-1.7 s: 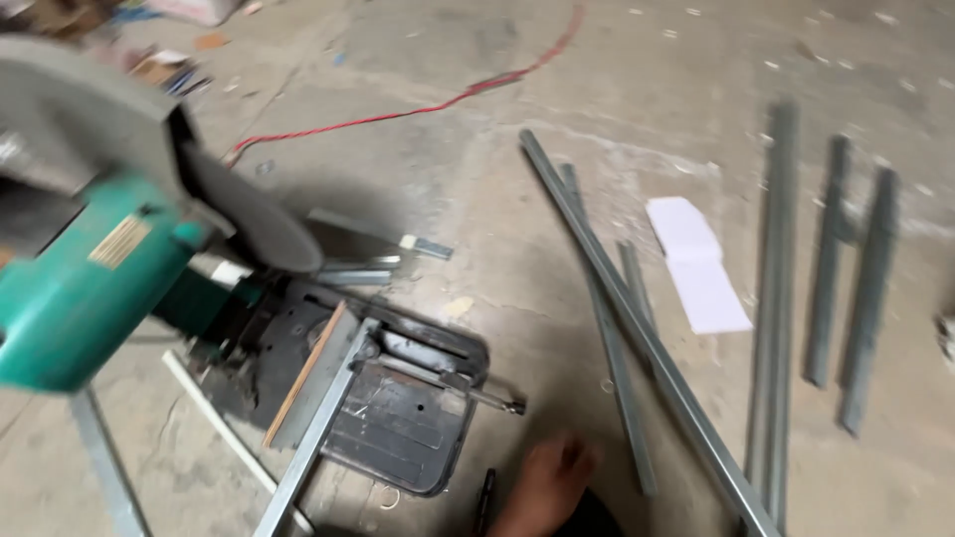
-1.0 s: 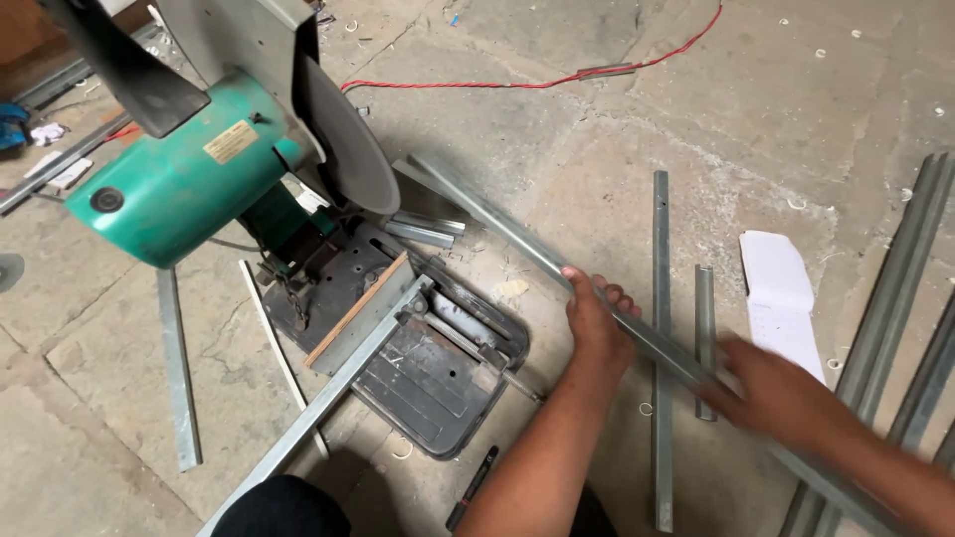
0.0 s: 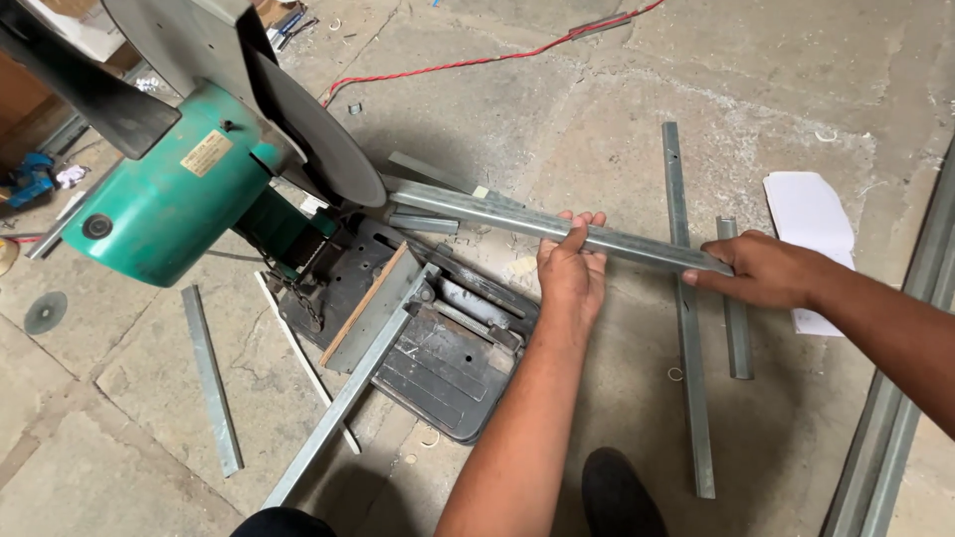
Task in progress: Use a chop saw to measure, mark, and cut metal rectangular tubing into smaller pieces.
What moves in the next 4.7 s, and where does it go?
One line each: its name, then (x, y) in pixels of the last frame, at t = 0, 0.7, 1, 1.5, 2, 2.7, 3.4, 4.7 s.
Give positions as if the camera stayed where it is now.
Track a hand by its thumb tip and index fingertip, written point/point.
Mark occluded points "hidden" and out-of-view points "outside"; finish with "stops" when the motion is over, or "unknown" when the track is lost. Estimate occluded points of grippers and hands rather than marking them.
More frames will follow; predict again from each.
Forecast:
long galvanized steel channel: (679, 260) (678, 255) (680, 255) (697, 262) (739, 322) (737, 322) (691, 222) (686, 228)
left hand: (581, 222)/(568, 211) (560, 198)/(562, 205) (562, 216)/(564, 210) (598, 232)/(593, 212) (692, 269)/(670, 289) (659, 295)/(656, 323) (94, 58)/outside (585, 210)/(572, 217)
right hand: (685, 281)/(706, 289) (680, 280)/(701, 258) (681, 286)/(691, 250) (717, 285)/(732, 259) (771, 350)/(791, 365) (775, 338)/(829, 379) (754, 263)/(781, 283) (700, 241)/(739, 269)

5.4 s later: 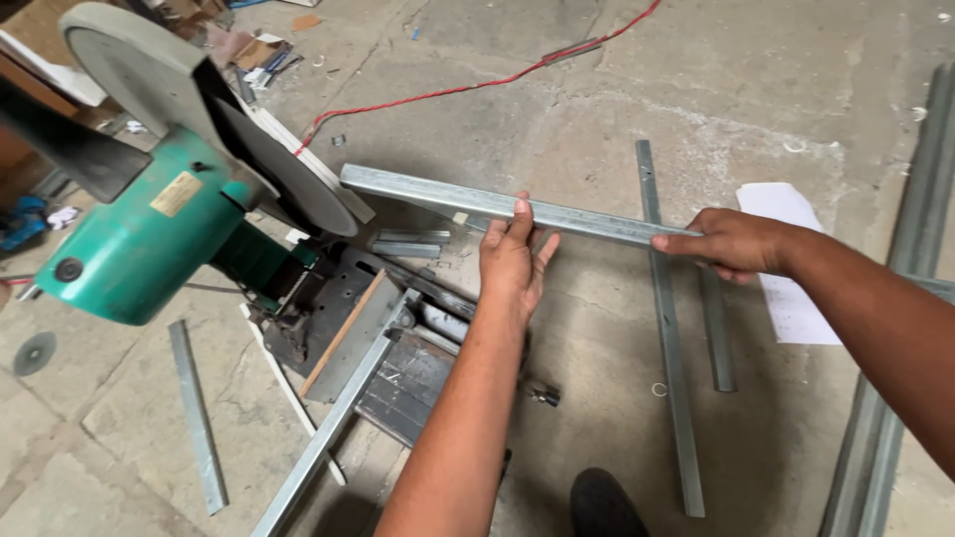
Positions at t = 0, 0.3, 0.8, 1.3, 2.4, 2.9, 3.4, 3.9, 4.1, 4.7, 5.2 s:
long galvanized steel channel: (649, 234) (641, 232) (659, 235) (661, 289) (880, 181) (717, 228) (666, 239) (664, 246) (658, 239) (666, 244) (670, 243)
left hand: (522, 202)/(525, 194) (514, 208)/(521, 201) (515, 225)/(506, 208) (528, 284)/(529, 271) (859, 292)/(828, 276) (627, 207)/(603, 206) (545, 197)/(537, 193) (523, 218)/(519, 208) (524, 224)/(521, 204) (516, 204)/(518, 206) (522, 225)/(510, 208)
right hand: (652, 241)/(692, 268) (650, 243)/(698, 275) (661, 261)/(699, 237) (674, 308)/(693, 285) outside/(954, 6) (820, 279)/(862, 260) (783, 302)/(810, 303) (770, 289)/(801, 290) (770, 287)/(813, 274) (778, 277)/(836, 257) (800, 260)/(835, 257)

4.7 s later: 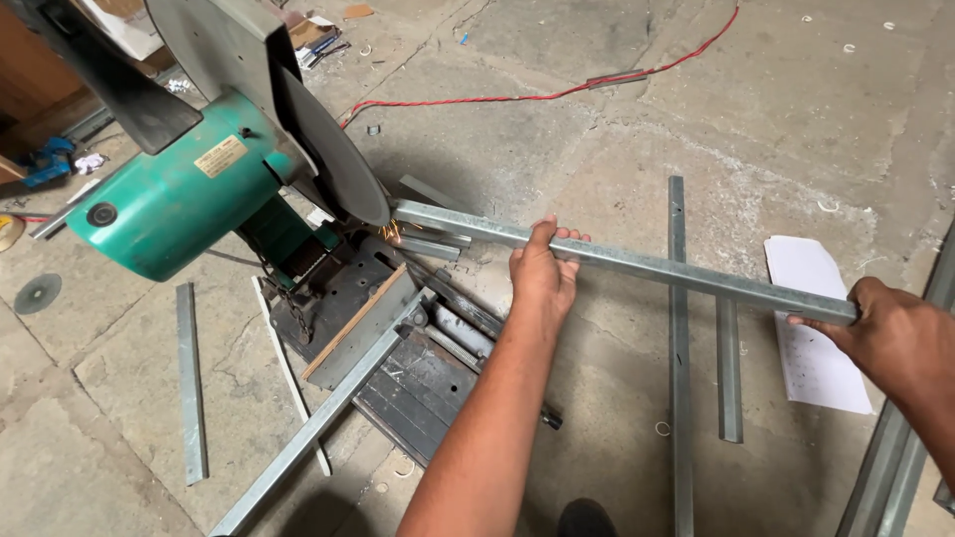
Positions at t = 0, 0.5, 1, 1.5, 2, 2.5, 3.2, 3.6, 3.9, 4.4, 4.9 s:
long galvanized steel channel: (694, 277) (698, 277) (683, 304) (706, 334) (677, 381) (599, 353) stops
medium galvanized steel channel: (679, 361) (679, 361) (679, 361) (679, 361) (679, 361) (704, 366) (702, 342) (666, 320) (660, 306) (671, 300) (676, 298)
left hand: (548, 217)/(549, 220) (551, 239)/(541, 221) (590, 270)/(581, 258) (600, 260)/(577, 272) (664, 512)/(646, 503) outside (604, 260)/(578, 268) (560, 248)/(553, 238) (552, 254)/(548, 239) (538, 234)/(535, 227) (538, 249)/(532, 229)
right hand: (798, 327)/(859, 316) (822, 314)/(859, 316) (845, 352)/(875, 345) (830, 417)/(869, 406) (651, 409)/(669, 419) (690, 405)/(718, 408) (779, 422)/(806, 407) (758, 396)/(769, 380) (755, 378)/(775, 356) (768, 357)/(817, 347) (769, 345)/(812, 317)

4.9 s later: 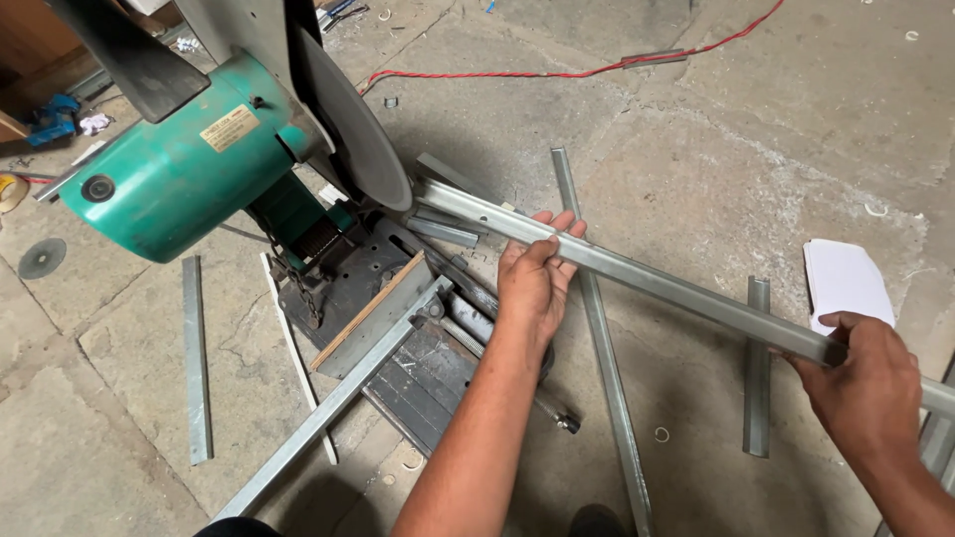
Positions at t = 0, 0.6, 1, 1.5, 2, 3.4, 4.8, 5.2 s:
medium galvanized steel channel: (694, 301) (698, 304) (696, 297) (726, 340) (854, 232) (685, 278) (689, 315) (687, 314)
left hand: (551, 239)/(546, 217) (548, 215)/(543, 230) (598, 229)/(587, 253) (647, 317)/(618, 316) (693, 340)/(682, 305) (566, 227)/(564, 208) (315, 252)/(329, 260) outside
right hand: (787, 355)/(837, 330) (777, 358)/(780, 327) (829, 361)/(819, 356) (881, 430)/(903, 416) (857, 258)/outside (681, 310)/(698, 293) (762, 354)/(788, 340) unknown

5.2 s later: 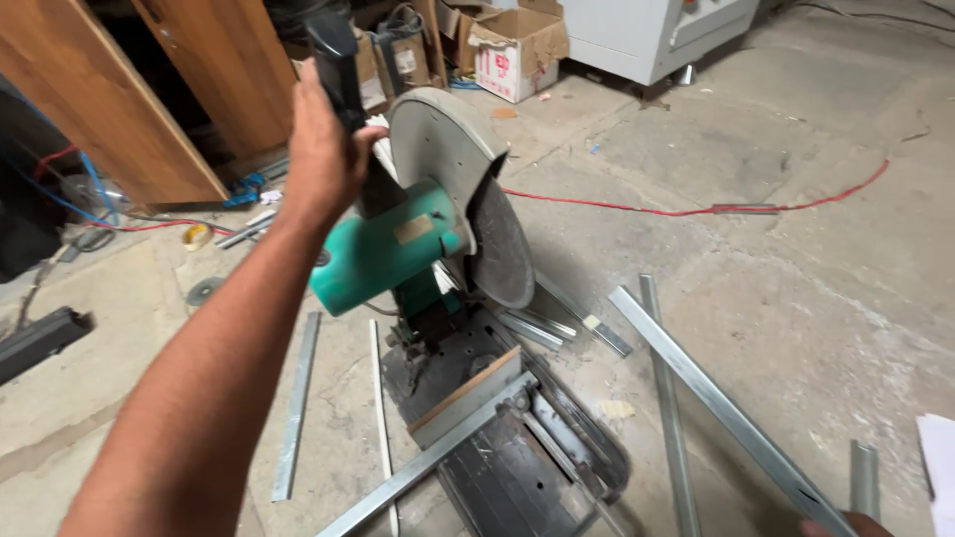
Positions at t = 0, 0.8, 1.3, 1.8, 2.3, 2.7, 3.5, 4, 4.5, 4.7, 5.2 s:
medium galvanized steel channel: (757, 461) (728, 452) (733, 421) (757, 421) (803, 456) (783, 492) (827, 429) (836, 472) outside outside (699, 490)
short galvanized steel channel: (864, 489) (864, 489) (864, 489) (864, 489) (864, 489) (864, 489) (864, 489) (864, 489) (864, 489) (864, 489) (846, 505)
left hand: (385, 131)/(309, 54) (667, 388)/(640, 382) (647, 362)/(640, 343) (643, 356)/(636, 336) (664, 389)/(658, 369) (658, 388)/(655, 372) (587, 331)/(588, 328) (564, 340)/(577, 356) outside outside unknown

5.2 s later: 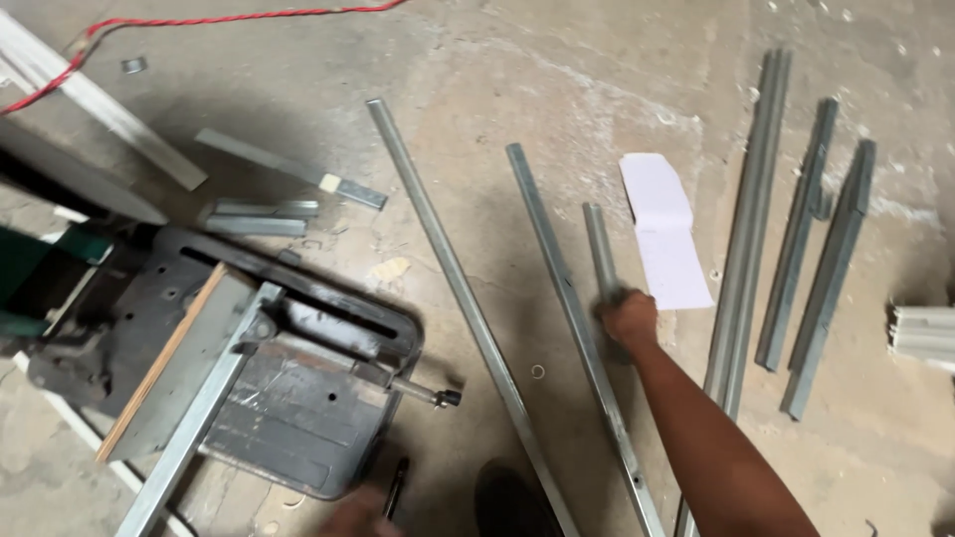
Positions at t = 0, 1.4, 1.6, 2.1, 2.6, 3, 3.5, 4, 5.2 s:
short galvanized steel channel: (606, 272) (182, 258) (151, 266) (165, 267) (210, 258) (188, 262) (141, 274) (134, 282) outside
right hand: (601, 307)/(625, 296) (344, 233)/(368, 190) (337, 236)/(360, 193) (342, 225)/(313, 186) (349, 201)/(329, 202) (338, 233)/(315, 197) (381, 240)/(312, 206) (388, 238)/(321, 222) (374, 276)/(377, 239)

